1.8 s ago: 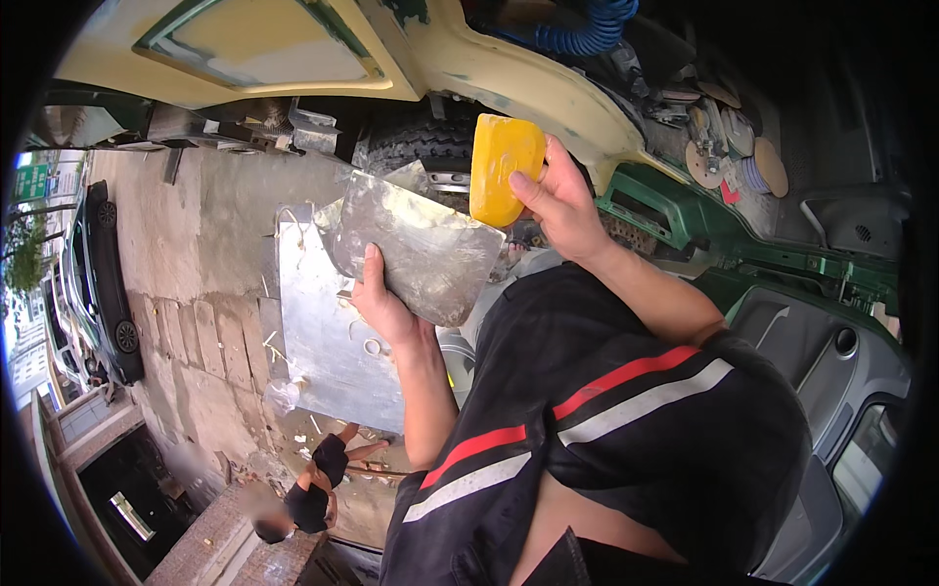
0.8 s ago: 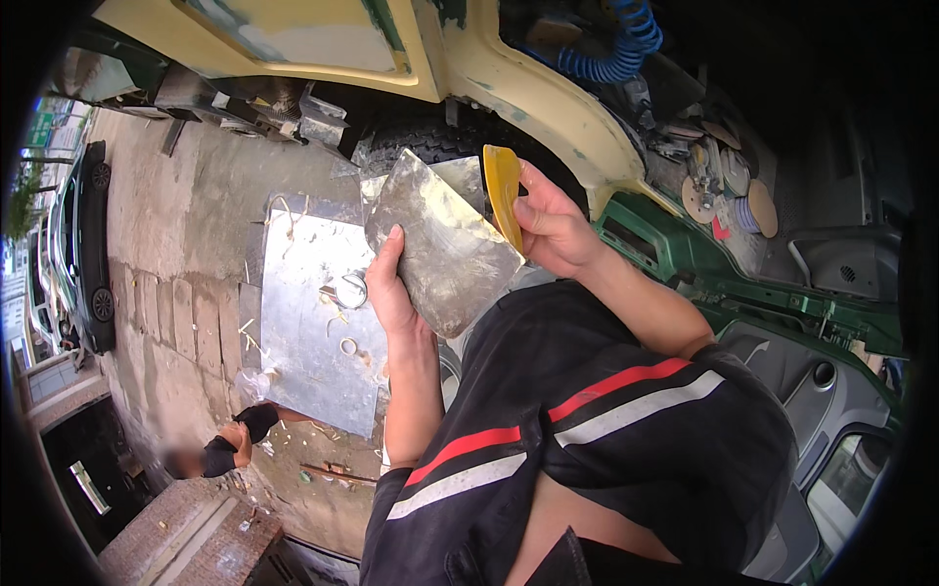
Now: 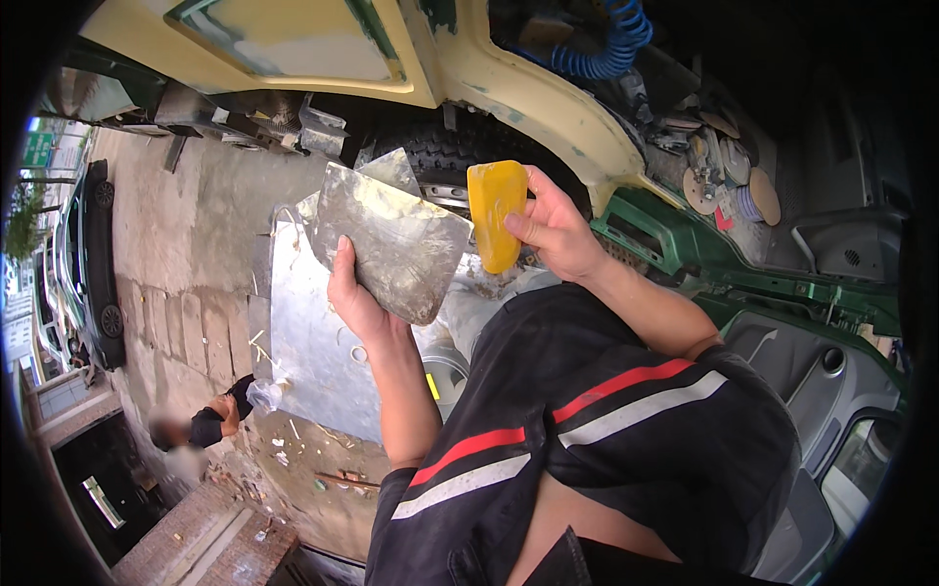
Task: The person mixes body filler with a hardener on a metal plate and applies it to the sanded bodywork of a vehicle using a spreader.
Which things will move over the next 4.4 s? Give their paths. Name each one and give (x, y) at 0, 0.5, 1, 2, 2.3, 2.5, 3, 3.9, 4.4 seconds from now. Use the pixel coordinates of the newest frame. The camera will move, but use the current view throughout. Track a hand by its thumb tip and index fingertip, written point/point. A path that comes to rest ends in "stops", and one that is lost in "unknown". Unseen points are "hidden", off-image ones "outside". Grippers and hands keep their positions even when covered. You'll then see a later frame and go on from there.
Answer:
yellow plastic spreader: (496, 214) (494, 227) (513, 244) (532, 62) (530, 68) (532, 67) (532, 67) hidden hidden
wide metal scraper plate: (392, 240) (374, 233) (399, 251) (490, 357) (493, 365) (496, 371) (520, 400) (419, 282) (382, 293)
filler-stained metal scraper plate: (373, 179) (341, 182) (364, 197) (502, 339) (503, 345) (506, 349) (523, 370) (409, 256) (420, 229)
left hand: (342, 241)/(357, 218) (332, 238)/(348, 217) (356, 255)/(362, 237) (478, 357)/(487, 348) (480, 360)/(490, 350) (483, 366)/(493, 353) (504, 398)/(510, 380) (403, 286)/(403, 274) (382, 302)/(375, 297)
right hand: (509, 218)/(495, 182) (504, 234)/(499, 198) (519, 248)/(506, 211) (536, 79)/(550, 45) (535, 87)/(551, 51) (514, 183)/(500, 162) (593, 342)/(591, 341) (424, 258)/(412, 253) (428, 227)/(421, 223)

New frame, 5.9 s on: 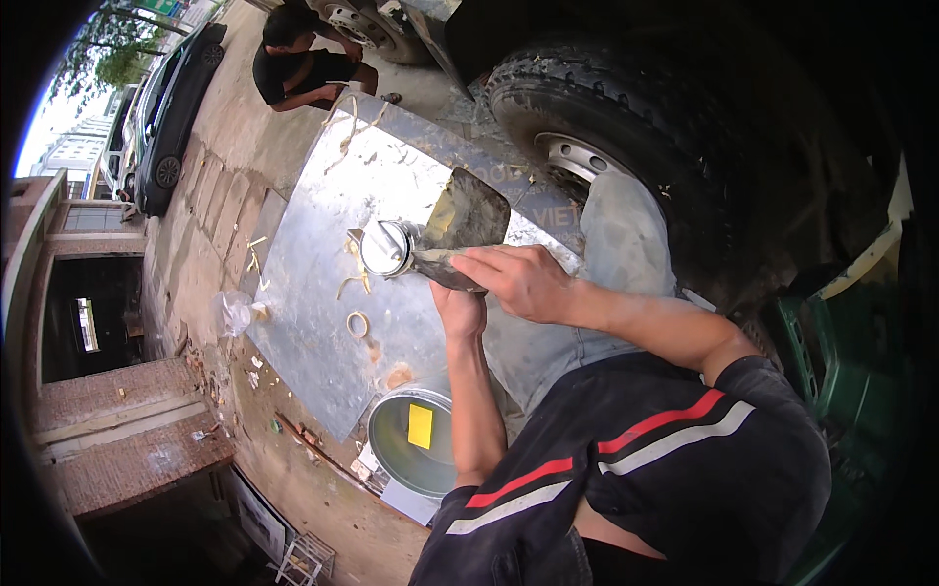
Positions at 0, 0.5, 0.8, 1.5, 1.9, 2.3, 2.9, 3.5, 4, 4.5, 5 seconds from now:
wide metal scraper plate: (465, 217) (477, 240) (484, 227) (500, 236) (509, 238) (498, 251) (515, 265) (509, 266) (498, 252) (497, 252) (480, 273)
filler-stained metal scraper plate: (452, 268) (472, 226) (476, 270) (478, 273) (481, 271) (492, 243) (505, 226) (510, 227) (571, 194) (563, 221) (551, 246)
left hand: (464, 259)/(461, 242) (509, 266)/(488, 242) (488, 264)/(478, 245) (501, 272)/(497, 254) (508, 278)/(503, 253) (518, 280)/(509, 256) (529, 291)/(514, 259) (522, 293)/(508, 261) (490, 284)/(473, 254) (475, 280)/(456, 253) (509, 278)/(489, 262)
right hand: (491, 280)/(461, 255) (502, 247)/(483, 216) (512, 284)/(486, 260) (513, 285)/(490, 262) (516, 295)/(488, 269) (528, 265)/(505, 240) (538, 246)/(519, 224) (544, 237)/(523, 218) (573, 191)/(563, 179) (550, 224)/(545, 206) (541, 240)/(538, 225)

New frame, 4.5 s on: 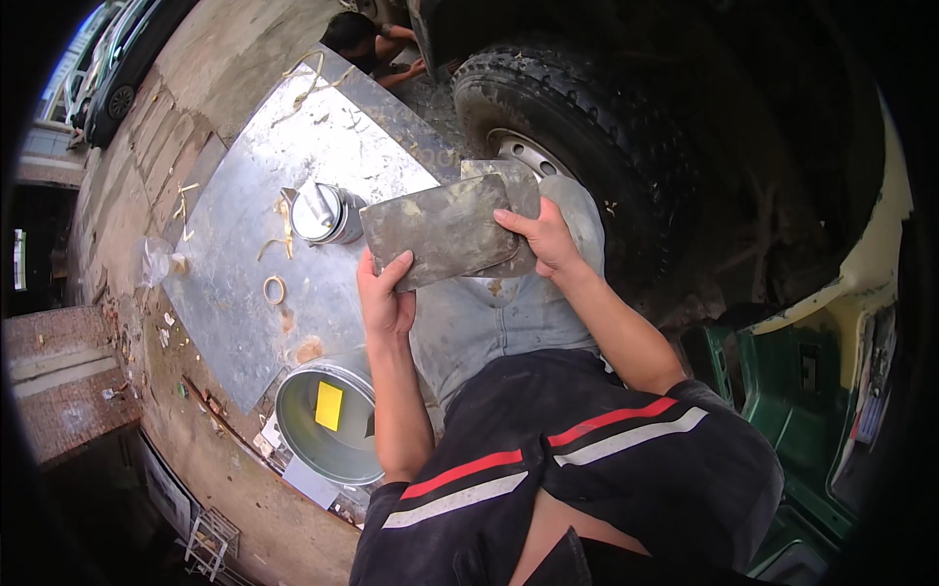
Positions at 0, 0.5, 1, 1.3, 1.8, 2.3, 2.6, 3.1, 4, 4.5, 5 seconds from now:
wide metal scraper plate: (437, 231) (415, 251) (426, 245) (415, 241) (421, 246) (434, 218) (439, 208) (446, 218) (440, 258) (406, 258) (408, 236)
filler-stained metal scraper plate: (511, 212) (492, 236) (448, 225) (436, 239) (467, 223) (528, 141) (531, 136) (530, 199) (506, 253) (489, 270) (500, 281)
left hand: (410, 257)/(394, 226) (444, 261)/(426, 242) (454, 251)/(445, 239) (450, 250)/(440, 237) (445, 251)/(424, 237) (433, 220)/(413, 201) (440, 208)/(417, 191) (447, 218)/(429, 198) (441, 262)/(424, 249) (413, 262)/(405, 246) (412, 243)/(406, 227)
right hand: (498, 213)/(495, 195) (483, 228)/(483, 213) (473, 245)/(456, 222) (469, 261)/(448, 236) (484, 233)/(469, 211) (552, 151)/(554, 120) (555, 153)/(548, 128) (545, 215)/(535, 187) (519, 258)/(515, 235) (500, 263)/(496, 235) (507, 259)/(503, 229)

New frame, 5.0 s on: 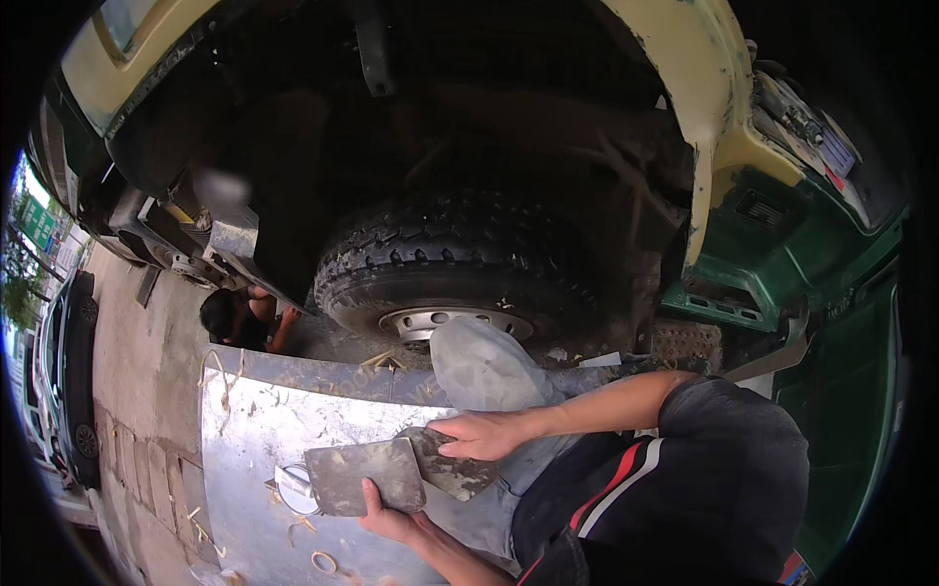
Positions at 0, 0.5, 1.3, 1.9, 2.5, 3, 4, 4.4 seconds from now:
wide metal scraper plate: (364, 476) (385, 474) (349, 488) (358, 475) (382, 465) (370, 469) (382, 466) (378, 466)
filler-stained metal scraper plate: (448, 461) (418, 426) (460, 472) (456, 396) (472, 425) (471, 432) (405, 369) (412, 384)
left hand: (369, 481)/(358, 469) (374, 479)/(356, 469) (353, 488)/(333, 480) (356, 484)/(336, 473) (384, 468)/(367, 464) (378, 468)/(359, 461) stops
right hand: (437, 443)/(416, 423) (434, 422)/(423, 414) (461, 457)/(451, 456) (444, 400)/(415, 425) (460, 437)/(477, 445) (460, 437)/(471, 450) (429, 391)/(417, 361) (433, 411)/(415, 388)

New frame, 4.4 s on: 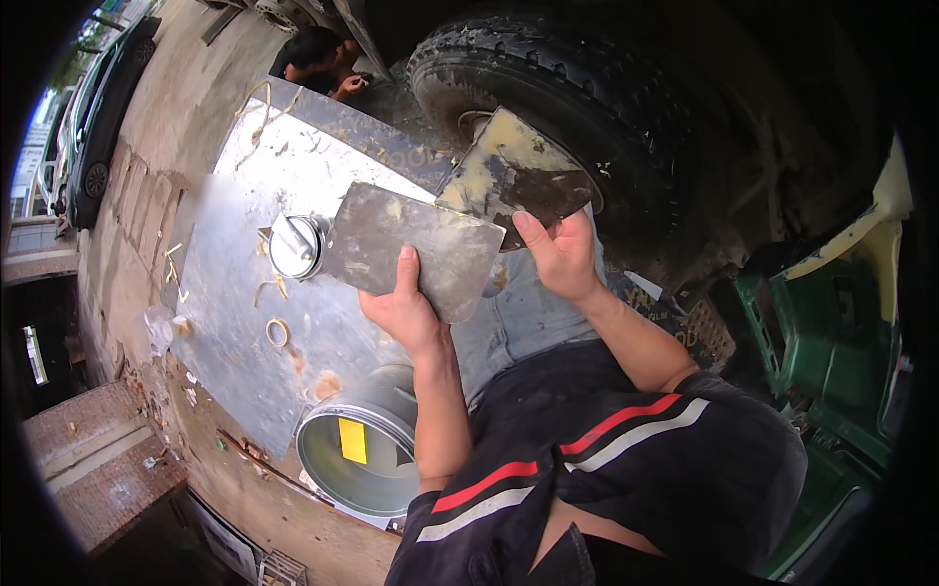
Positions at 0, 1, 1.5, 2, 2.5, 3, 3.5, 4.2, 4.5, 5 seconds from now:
wide metal scraper plate: (412, 251) (432, 251) (400, 239) (395, 235) (373, 213) (451, 194) (433, 205) (532, 175) (541, 171) (477, 185)
filler-stained metal scraper plate: (516, 179) (530, 194) (506, 288) (516, 255) (503, 302) (593, 234) (556, 202) (665, 210) (555, 181) (588, 139)
left hand: (410, 248)/(383, 235) (427, 252)/(405, 238) (399, 236)/(374, 225) (398, 236)/(375, 217) (378, 210)/(355, 198) (445, 198)/(420, 177) (442, 219)/(424, 199) (551, 189)/(525, 171) (559, 198)/(551, 189) (469, 182)/(481, 185)
right hand: (520, 221)/(515, 185) (541, 229)/(537, 178) (521, 301)/(503, 253) (534, 272)/(529, 216) (530, 321)/(518, 278) (593, 238)/(548, 260) (578, 186)/(577, 178) (676, 213)/(679, 203) (594, 227)/(581, 209) (612, 170)/(611, 155)

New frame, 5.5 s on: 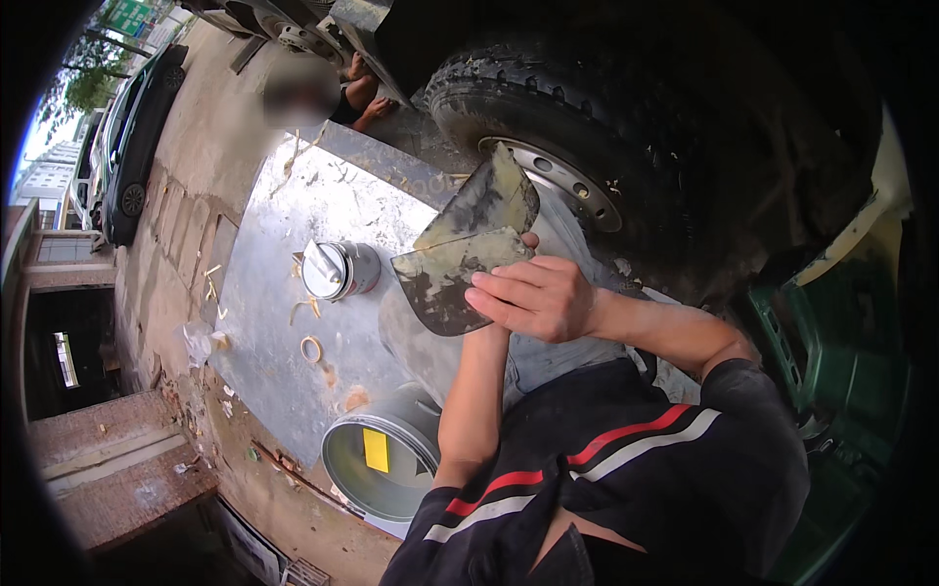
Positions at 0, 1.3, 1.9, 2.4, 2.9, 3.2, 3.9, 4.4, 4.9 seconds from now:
wide metal scraper plate: (484, 202) (488, 225) (479, 179) (472, 177) (474, 171) (518, 183) (495, 180) (500, 180) (437, 195)
filler-stained metal scraper plate: (458, 278) (584, 119) (482, 231) (593, 107) (542, 149) (614, 156) (588, 249) (624, 230) (597, 192)
left hand: (486, 228)/(503, 223) (508, 231)/(509, 254) (471, 216)/(492, 207) (480, 189)/(462, 181) (475, 186)/(468, 177) (510, 205)/(499, 187) (473, 167)/(456, 157) (482, 169)/(465, 155) (417, 189)/(407, 176)
right hand: (509, 275)/(489, 257) (608, 135)/(604, 125) (539, 251)/(525, 238) (598, 147)/(617, 149) (580, 183)/(578, 165) (626, 155)/(629, 152) (601, 246)/(588, 226) (615, 225)/(591, 238) (609, 192)/(597, 214)

